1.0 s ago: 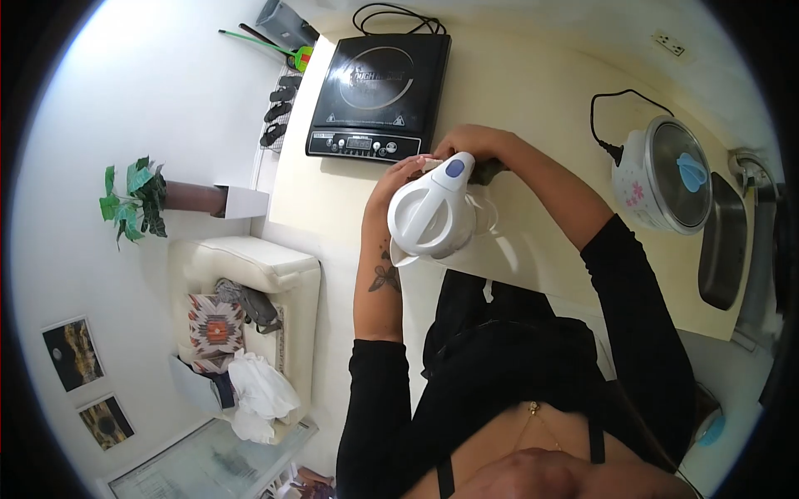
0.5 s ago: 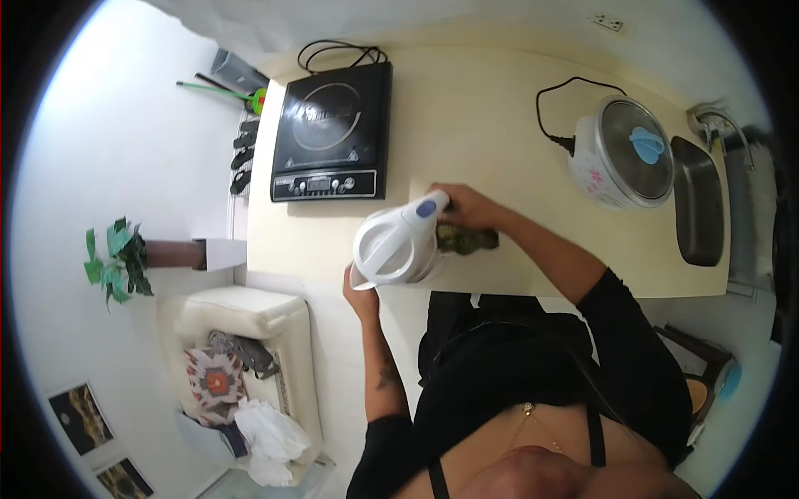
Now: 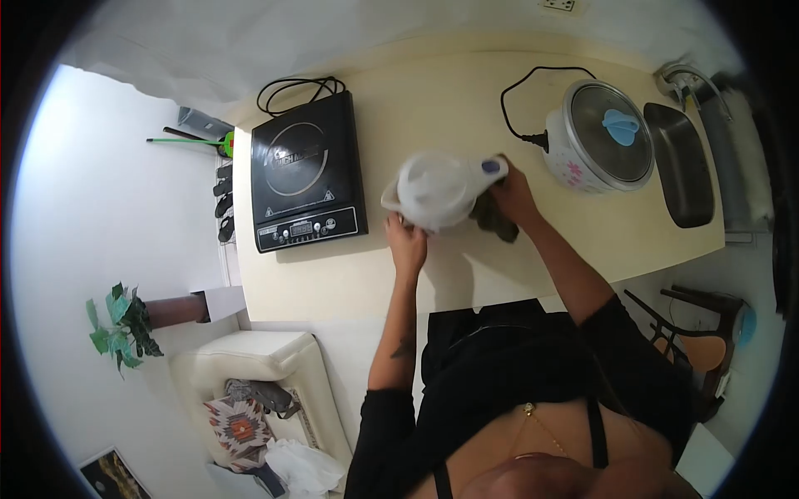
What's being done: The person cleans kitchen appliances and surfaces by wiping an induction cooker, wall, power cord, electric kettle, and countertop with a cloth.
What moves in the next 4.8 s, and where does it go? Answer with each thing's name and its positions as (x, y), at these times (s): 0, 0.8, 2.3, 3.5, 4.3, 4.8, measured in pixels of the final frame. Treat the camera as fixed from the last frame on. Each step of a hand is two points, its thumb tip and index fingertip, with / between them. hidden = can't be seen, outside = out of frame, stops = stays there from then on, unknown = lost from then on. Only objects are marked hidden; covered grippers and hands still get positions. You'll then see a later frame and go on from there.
white electric kettle: (438, 191) (448, 87) (472, 88) (457, 99) (452, 91) (452, 91)
green cleaning cloth: (494, 216) (488, 131) (503, 137) (494, 147) (491, 161) (501, 187)
left hand: (416, 223)/(399, 205) (439, 139)/(415, 116) (414, 130)/(419, 114) (430, 147)/(411, 113) (435, 151)/(410, 114) (415, 145)/(404, 111)
right hand: (483, 180)/(483, 162) (483, 93)/(497, 87) (503, 94)/(512, 93) (489, 107)/(504, 94) (481, 190)/(482, 170) (497, 216)/(496, 192)

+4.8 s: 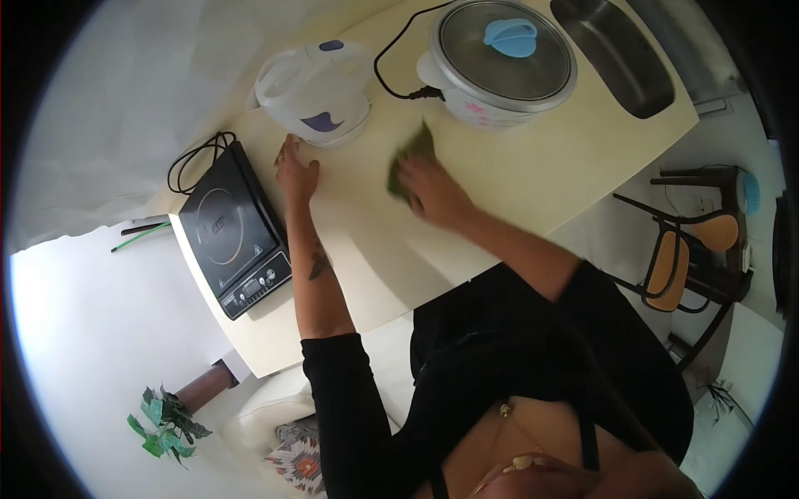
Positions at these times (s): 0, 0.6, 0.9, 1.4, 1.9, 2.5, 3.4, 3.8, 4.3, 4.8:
green cleaning cloth: (409, 165) (446, 234) (319, 311) (339, 293) (369, 267) (285, 320) (413, 192) (531, 157) (295, 336) (180, 236)
left hand: (314, 161)/(287, 134) (370, 341)/(369, 331) (322, 361)/(312, 355) (393, 260)/(385, 252) (300, 332)/(284, 339) (243, 369)/(236, 366) (277, 311)/(273, 308) (347, 308)/(337, 294) (313, 350)/(299, 336) (190, 245)/(181, 227)
right hand: (419, 196)/(407, 173) (467, 268)/(457, 259) (356, 328)/(335, 326) (639, 110)/(634, 95) (377, 265)/(353, 261) (308, 342)/(288, 335) (425, 233)/(401, 212) (513, 189)/(509, 163) (326, 319)/(314, 301) (328, 291)/(320, 284)

